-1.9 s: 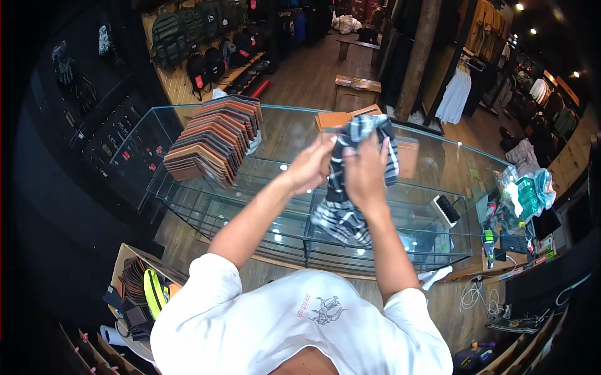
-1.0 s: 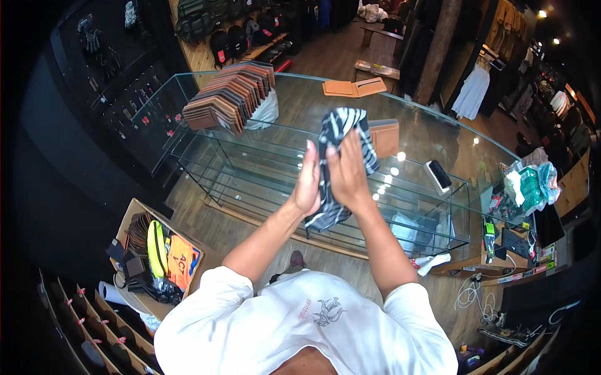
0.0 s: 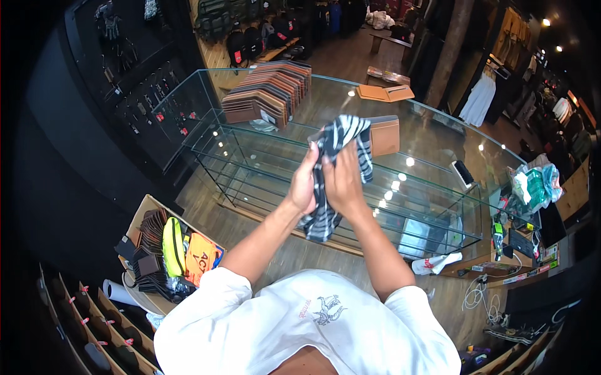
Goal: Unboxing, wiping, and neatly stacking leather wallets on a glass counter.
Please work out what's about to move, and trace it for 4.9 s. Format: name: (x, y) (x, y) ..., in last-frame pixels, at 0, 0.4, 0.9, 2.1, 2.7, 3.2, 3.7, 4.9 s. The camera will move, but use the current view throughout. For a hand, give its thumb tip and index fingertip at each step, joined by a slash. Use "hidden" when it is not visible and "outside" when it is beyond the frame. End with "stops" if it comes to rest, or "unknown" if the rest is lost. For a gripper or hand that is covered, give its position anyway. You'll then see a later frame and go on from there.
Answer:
black and white plaid cloth: (336, 169) (343, 168) (324, 192) (361, 197) (359, 192) (352, 176) (370, 193) (344, 188)
brown leather wallet with tan interior: (376, 137) (312, 158) (303, 165) (335, 165) (332, 177) (323, 167) (331, 162) (343, 138)
left hand: (312, 144)/(331, 133) (291, 139)/(314, 132) (289, 148)/(315, 144) (313, 180)/(324, 162) (322, 170)/(338, 157) (323, 165)/(336, 152) (316, 156)/(334, 140) (333, 162)/(358, 162)
right hand: (326, 162)/(333, 147) (340, 146)/(347, 140) (331, 141)/(340, 145) (384, 151)/(385, 158) (366, 149)/(374, 148) (349, 160)/(361, 151) (401, 154)/(390, 154) (332, 185)/(353, 159)

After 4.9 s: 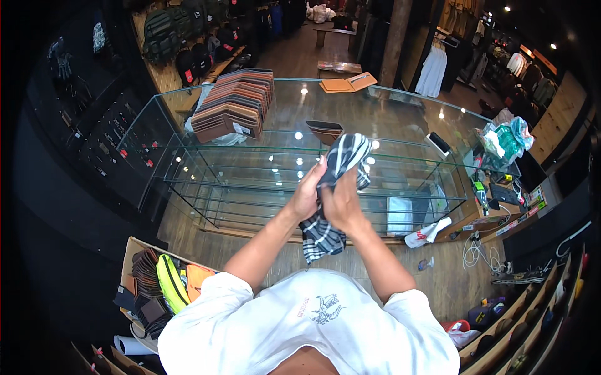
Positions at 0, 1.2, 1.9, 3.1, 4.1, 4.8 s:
black and white plaid cloth: (336, 183) (355, 182) (356, 146) (349, 178) (356, 170) (363, 166)
brown leather wallet with tan interior: (326, 134) (329, 159) (329, 168) (330, 179) (344, 190) (351, 194)
left hand: (322, 160)/(345, 155) (321, 166)/(333, 155) (319, 170)/(334, 158) (320, 177)/(338, 169) (344, 196)/(339, 183) (348, 202)/(342, 192)
right hand: (324, 182)/(339, 153) (365, 129)/(372, 142) (368, 141)/(364, 146) (353, 148)/(339, 156) (365, 151)/(368, 148) (367, 143)/(368, 158)

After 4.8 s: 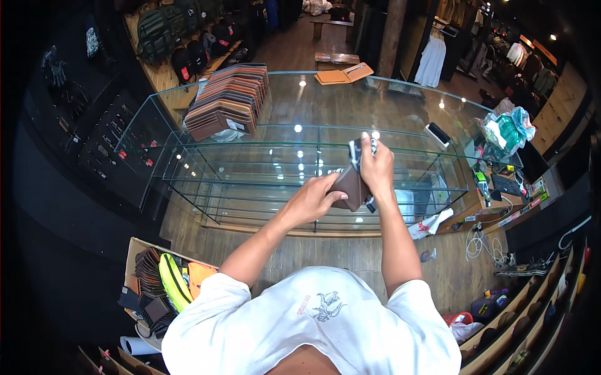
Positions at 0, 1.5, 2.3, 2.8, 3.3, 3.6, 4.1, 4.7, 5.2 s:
black and white plaid cloth: (359, 159) (325, 164) (279, 183) (252, 156) (255, 159) (286, 165) (376, 161) (384, 139) (340, 113)
brown leather wallet with tan interior: (347, 187) (287, 154) (231, 154) (215, 127) (221, 121) (214, 123) stops
brown leather wallet with orange interior: (344, 75) (344, 75) (344, 75) (344, 75) (344, 75) (344, 75) (347, 77) (327, 72) (319, 75)
left hand: (344, 196)/(338, 186) (272, 170)/(267, 148) (190, 169)/(212, 150) (205, 132)/(183, 123) (204, 125)/(185, 116) (200, 137)/(175, 132) (332, 93)/(328, 72) (317, 73)/(318, 82) (299, 101)/(313, 97)
right hand: (362, 136)/(364, 150) (314, 185)/(324, 174) (270, 148)/(282, 145) (246, 127)/(255, 116) (244, 127)/(256, 111) (268, 138)/(281, 117) (369, 134)/(375, 120) (394, 109)/(399, 103) (311, 119)/(321, 88)

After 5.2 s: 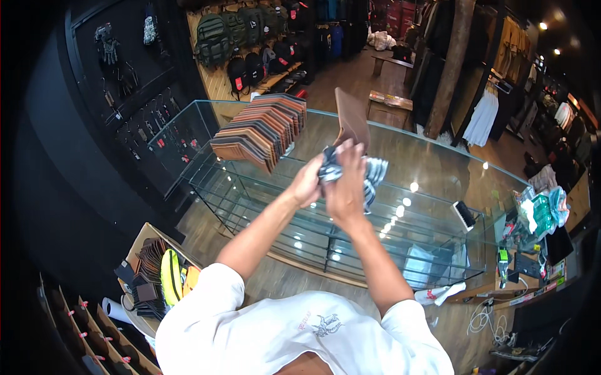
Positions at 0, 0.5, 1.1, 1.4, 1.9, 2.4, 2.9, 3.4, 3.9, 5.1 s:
black and white plaid cloth: (362, 175) (333, 168) (346, 240) (378, 254) (352, 207) (333, 202) (334, 211) (340, 262) (359, 213) (343, 213)
brown leather wallet with orange interior: (351, 127) (309, 150) (302, 188) (317, 198) (318, 190) (306, 186) (307, 183) (329, 209) (323, 219) (315, 224)
left hand: (324, 152)/(341, 149) (311, 185)/(339, 176) (277, 187)/(314, 172) (290, 199)/(326, 183) (308, 217)/(337, 204) (296, 209)/(329, 196) (304, 217)/(330, 206) (310, 219)/(325, 206) (333, 247)/(333, 216) (328, 249)/(329, 214)
right hand: (330, 175)/(347, 144) (325, 175)/(354, 142) (360, 215)/(369, 205) (387, 231)/(384, 235) (321, 235)/(335, 196) (312, 231)/(329, 194) (316, 229)/(337, 193) (349, 213)/(342, 219) (322, 243)/(330, 233) (324, 240)/(330, 239)

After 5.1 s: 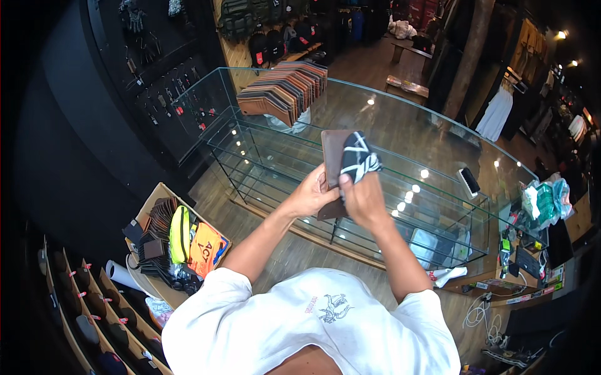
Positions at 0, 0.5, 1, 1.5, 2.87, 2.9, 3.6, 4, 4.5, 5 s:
black and white plaid cloth: (359, 159) (356, 160) (398, 138) (407, 152) stops
brown leather wallet with orange interior: (332, 169) (329, 176) (322, 156) (322, 154) (267, 114) (268, 113) (274, 116) (277, 120) stops
left hand: (342, 193)/(346, 163) (343, 197)/(347, 167) (321, 168)/(326, 146) (312, 148)/(324, 137) (253, 115)/(238, 101) (254, 115)/(240, 100) (263, 117)/(261, 92) (263, 120)/(265, 95) (264, 118)/(267, 95) (264, 124)/(264, 97)
right hand: (339, 184)/(344, 187) (336, 172)/(337, 175) (427, 85)/(426, 96) (347, 138)/(346, 111) (286, 128)/(300, 121) (287, 128)/(300, 121) (289, 127)/(322, 99) stops

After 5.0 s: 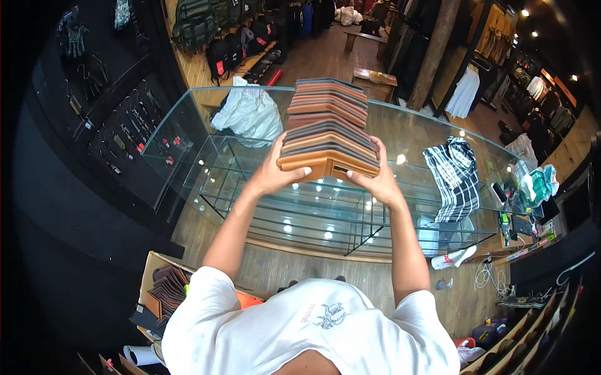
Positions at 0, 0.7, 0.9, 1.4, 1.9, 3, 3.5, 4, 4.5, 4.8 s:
black and white plaid cloth: (453, 178) (450, 171) (453, 177) (453, 179) (457, 177) (493, 178) stops
brown leather wallet with orange interior: (328, 169) (318, 171) (294, 267) (294, 267) (294, 267) (294, 267) (294, 267) (298, 266) (303, 288) (341, 309)
stack of nested leather wallets: (329, 127) (327, 130) (349, 132) stops
left hand: (308, 173)/(288, 131) (302, 171)/(278, 121) (331, 173)/(327, 129) (444, 187)/(451, 174) (455, 183)/(453, 167) (308, 266)/(308, 262) (302, 289)/(302, 286) (302, 280)/(302, 278) (310, 295)/(305, 290) (331, 315)/(330, 299)
right hand: (348, 175)/(370, 136) (439, 174)/(446, 159) (450, 178)/(451, 168) (445, 177)/(446, 164) (459, 174)/(459, 165) (335, 255)/(333, 251) (311, 272)/(312, 265) (303, 259)/(306, 256) (321, 305)/(318, 298) (353, 294)/(339, 259)

